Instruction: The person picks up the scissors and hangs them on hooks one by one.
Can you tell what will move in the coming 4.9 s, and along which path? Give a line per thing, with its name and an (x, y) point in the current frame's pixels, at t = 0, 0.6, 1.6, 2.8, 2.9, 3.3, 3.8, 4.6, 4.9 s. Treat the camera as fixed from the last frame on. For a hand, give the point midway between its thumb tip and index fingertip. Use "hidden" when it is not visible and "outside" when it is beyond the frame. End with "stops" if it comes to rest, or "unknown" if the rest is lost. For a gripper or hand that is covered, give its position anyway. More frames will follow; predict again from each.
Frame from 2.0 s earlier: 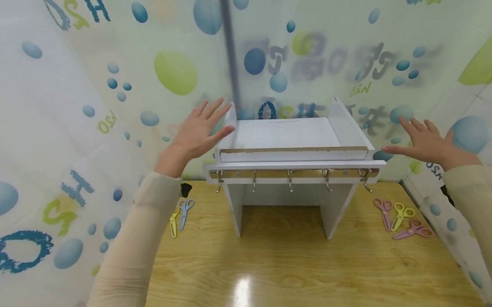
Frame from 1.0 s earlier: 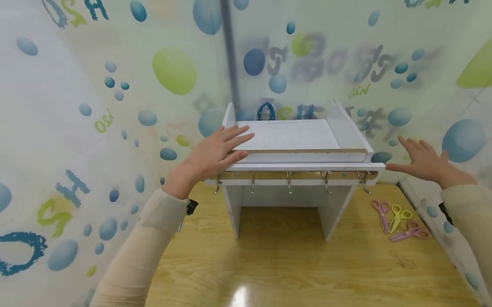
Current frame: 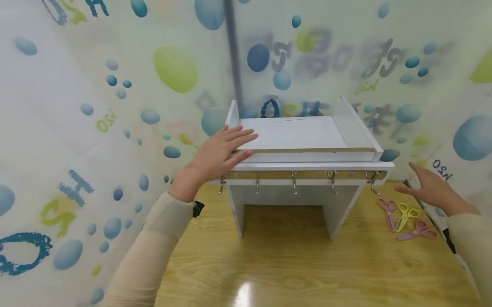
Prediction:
pink scissors: (417, 232) (417, 232) (414, 232) hidden hidden (435, 226) (444, 202) (435, 197) (424, 202)
right hand: (399, 174) (402, 198) (412, 233) unknown

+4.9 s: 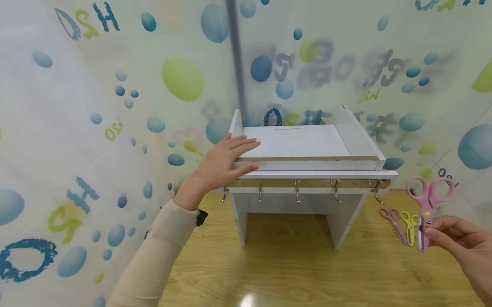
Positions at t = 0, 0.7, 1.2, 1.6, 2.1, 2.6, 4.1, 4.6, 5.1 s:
pink scissors: (427, 210) (396, 221) (386, 224) (378, 223) (373, 221) (368, 219) (367, 213) stops
right hand: (425, 228) (397, 239) (386, 241) (379, 239) (373, 237) (367, 235) (362, 234) (363, 238) (367, 240)

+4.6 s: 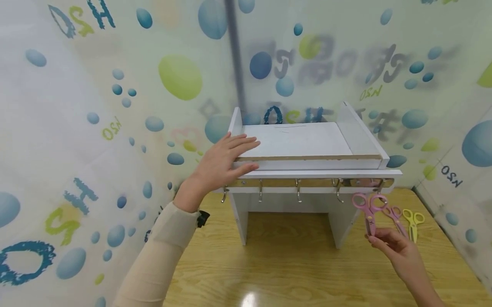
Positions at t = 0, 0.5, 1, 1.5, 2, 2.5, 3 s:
right hand: (366, 238) (370, 240) (374, 238) (389, 231) (402, 226) (414, 224) (416, 230)

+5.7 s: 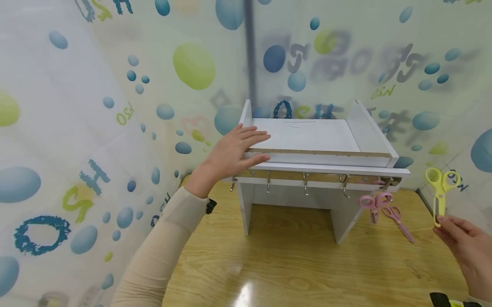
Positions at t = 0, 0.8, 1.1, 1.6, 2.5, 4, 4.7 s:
yellow scissors: (440, 192) (424, 188) (398, 197) (361, 206) (344, 211) (338, 203) (338, 203)
right hand: (435, 215) (426, 220) (403, 226) (370, 234) (352, 236) (416, 203) (414, 221)

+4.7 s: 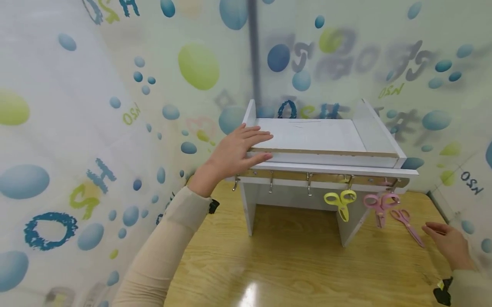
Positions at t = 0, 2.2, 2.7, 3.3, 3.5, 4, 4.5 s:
pink scissors: (407, 225) hidden (470, 194) (365, 212) (333, 216) (307, 210) (305, 202)

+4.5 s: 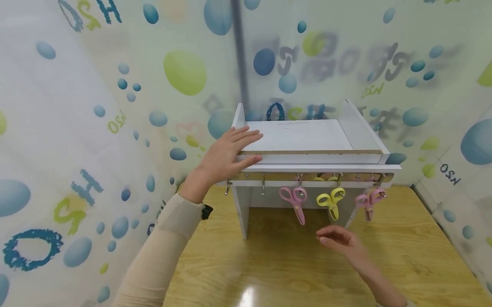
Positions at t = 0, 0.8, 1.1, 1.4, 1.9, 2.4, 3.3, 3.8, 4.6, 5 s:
left hand: (258, 146) (257, 147) (259, 147) (257, 148) (237, 140) (191, 150) (173, 209) (170, 226) (174, 230) (177, 232)
right hand: (315, 237) (364, 202) (373, 161) (370, 162) (366, 161) stops

